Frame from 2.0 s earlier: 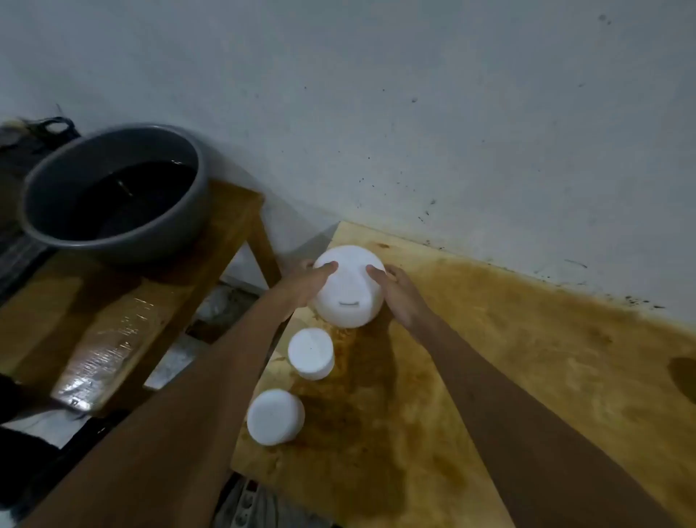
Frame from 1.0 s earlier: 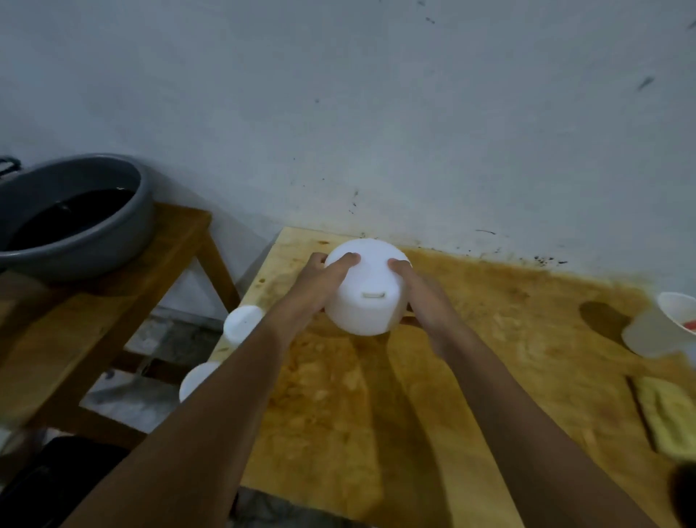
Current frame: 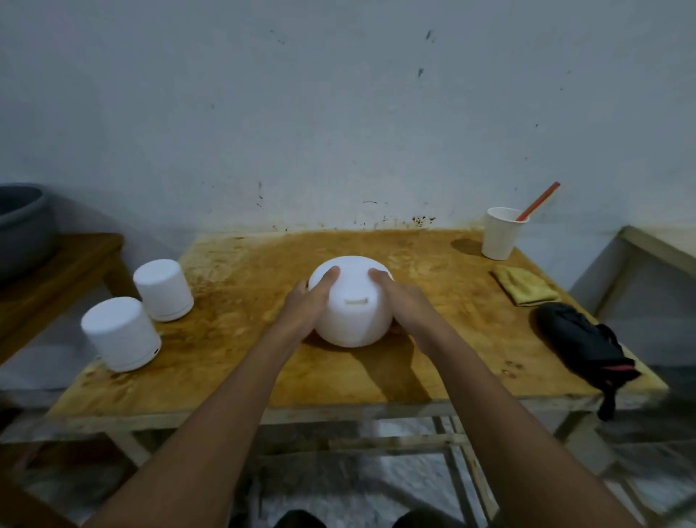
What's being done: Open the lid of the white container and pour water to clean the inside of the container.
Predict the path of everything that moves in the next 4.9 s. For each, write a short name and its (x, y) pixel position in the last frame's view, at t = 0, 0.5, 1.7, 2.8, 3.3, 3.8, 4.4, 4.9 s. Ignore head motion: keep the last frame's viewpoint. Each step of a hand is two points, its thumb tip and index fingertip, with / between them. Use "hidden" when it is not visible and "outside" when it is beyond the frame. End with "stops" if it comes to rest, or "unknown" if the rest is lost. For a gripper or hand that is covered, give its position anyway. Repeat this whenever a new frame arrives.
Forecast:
white round container lid: (352, 299) (345, 292) (345, 291) (396, 241) (417, 272) stops
left hand: (334, 264)/(319, 274) (370, 349)/(318, 276) (368, 348)/(315, 285) (366, 343)/(324, 289) (365, 341)/(323, 289) (366, 341)/(324, 289) (363, 334)/(323, 288) (360, 331)/(324, 288)
right hand: (374, 268)/(373, 286) (332, 298)/(371, 256) (330, 307)/(371, 253) (397, 234)/(418, 234) (390, 275)/(443, 255) (410, 268)/(447, 258) (383, 277)/(378, 292) (382, 283)/(386, 289)

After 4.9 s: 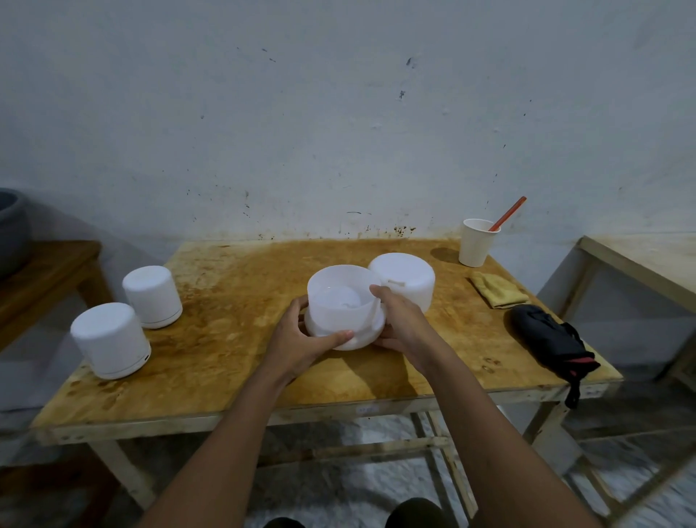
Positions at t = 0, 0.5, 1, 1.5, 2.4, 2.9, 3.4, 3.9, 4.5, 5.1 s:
white translucent container base: (345, 306) (379, 311) (469, 351) (575, 456) outside outside outside outside stops
left hand: (351, 333)/(315, 293) (382, 349)/(335, 303) (411, 394)/(385, 355) (557, 438)/(540, 439) (563, 526)/(540, 527) outside outside outside outside/(485, 523) outside/(485, 527)
right hand: (371, 287)/(374, 293) (412, 297)/(412, 303) (518, 342)/(513, 352) (651, 472)/(637, 471) outside outside outside outside outside outside

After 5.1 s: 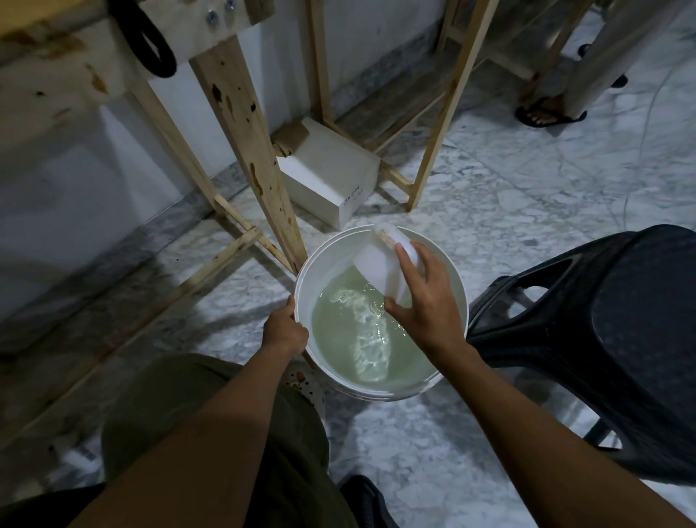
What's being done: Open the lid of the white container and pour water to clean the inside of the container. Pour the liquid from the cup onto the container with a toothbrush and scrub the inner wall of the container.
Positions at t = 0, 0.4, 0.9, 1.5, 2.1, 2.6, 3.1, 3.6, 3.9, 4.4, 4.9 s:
white translucent container base: (385, 262) (393, 273) (356, 256) outside hidden outside outside outside stops
left hand: (298, 327)/(292, 295) (310, 321)/(297, 292) (366, 319)/(315, 237) unknown
right hand: (387, 301)/(401, 244) (388, 284)/(423, 242) (400, 228)/(394, 232) unknown

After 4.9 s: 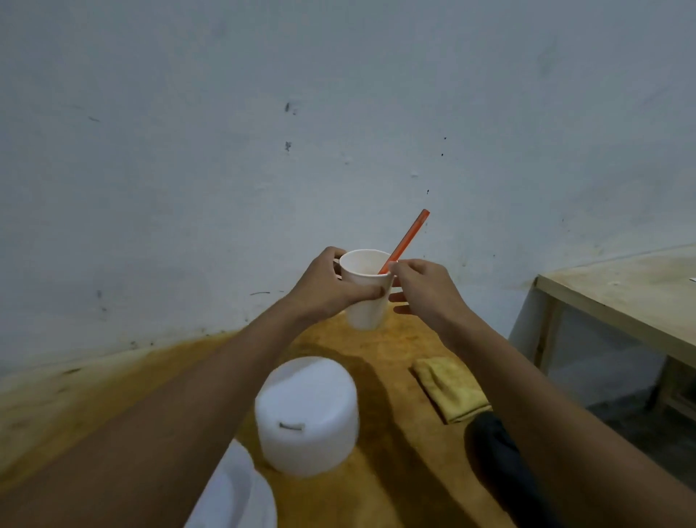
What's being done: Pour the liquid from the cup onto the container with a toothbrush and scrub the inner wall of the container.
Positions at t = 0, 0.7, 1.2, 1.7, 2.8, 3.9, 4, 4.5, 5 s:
white paper cup: (367, 286) (135, 368) (142, 360) (111, 354) (81, 396) (139, 441) (140, 441) (144, 446) (149, 448)
orange toothbrush: (403, 243) (182, 296) (176, 309) (124, 320) (110, 385) (201, 422) (199, 419) (207, 411) (218, 411)
left hand: (384, 285)/(354, 253) (154, 359)/(117, 309) (166, 368)/(121, 321) (140, 384)/(105, 324) (100, 431)/(79, 363) (130, 512)/(147, 398) (132, 508)/(148, 395) (128, 523)/(155, 399) (135, 517)/(160, 398)
right hand: (395, 259)/(388, 260) (158, 298)/(185, 293) (167, 305)/(181, 303) (154, 310)/(140, 322) (157, 402)/(174, 434) (243, 455)/(226, 514) (243, 445)/(226, 507) (253, 438)/(232, 499) (258, 437)/(240, 497)

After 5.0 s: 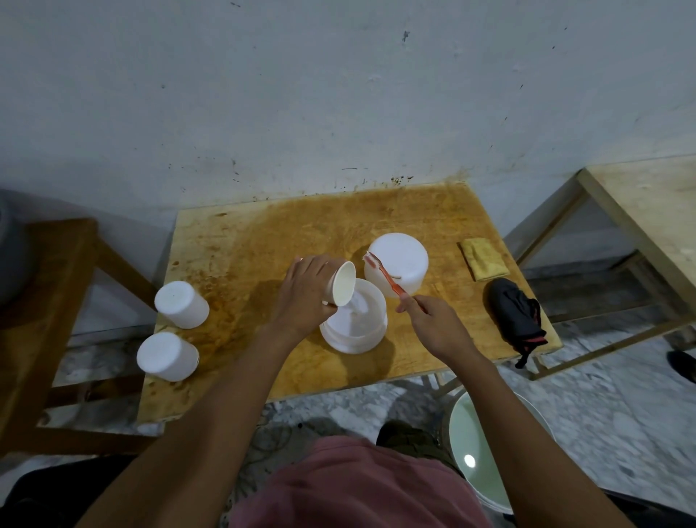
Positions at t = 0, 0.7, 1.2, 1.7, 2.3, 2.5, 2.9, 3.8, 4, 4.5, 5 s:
white paper cup: (340, 284) (337, 281) (337, 280) (298, 270) (299, 276) stops
orange toothbrush: (390, 280) (389, 280) (389, 280) (384, 298) (371, 304) (371, 301) (372, 310) (375, 300) (374, 324) (367, 313) (359, 308)
left hand: (337, 309)/(339, 261) (334, 308)/(335, 259) (337, 305)/(335, 257) (318, 278)/(280, 255) (313, 298)/(270, 286) (354, 338)/(310, 301) (372, 341)/(335, 292) (373, 343)/(335, 295) (371, 343)/(332, 294) (373, 343)/(333, 295) (373, 336)/(335, 295)
right hand: (405, 291)/(395, 311) (404, 291)/(395, 313) (404, 291)/(395, 312) (406, 304)/(395, 320) (388, 308)/(385, 302) (384, 306)/(377, 294) (393, 312)/(377, 305) (408, 309)/(394, 300) (394, 316)/(395, 311) (389, 314)/(379, 310) (379, 314)/(378, 317)

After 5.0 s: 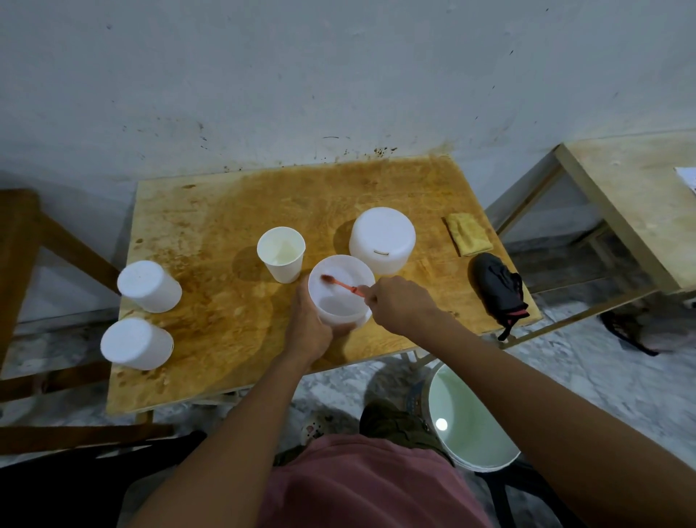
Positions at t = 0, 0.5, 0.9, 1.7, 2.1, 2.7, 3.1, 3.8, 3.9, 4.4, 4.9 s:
white translucent container base: (340, 291) (342, 291) (345, 292) (347, 292) (347, 292) (341, 292) (343, 277) (345, 293) stops
orange toothbrush: (347, 286) (366, 283) (368, 298) (356, 318) (353, 315) (343, 283) (322, 288) (342, 284) (348, 271) (373, 273) (383, 283)
right hand: (369, 292)/(367, 295) (394, 287)/(383, 286) (391, 294)/(397, 298) (382, 309)/(393, 315) (376, 308)/(381, 315) (356, 295)/(347, 293) (336, 301)/(326, 287) (361, 295)/(347, 297) (375, 279)/(350, 260) (390, 247)/(385, 243) (404, 258)/(403, 252)

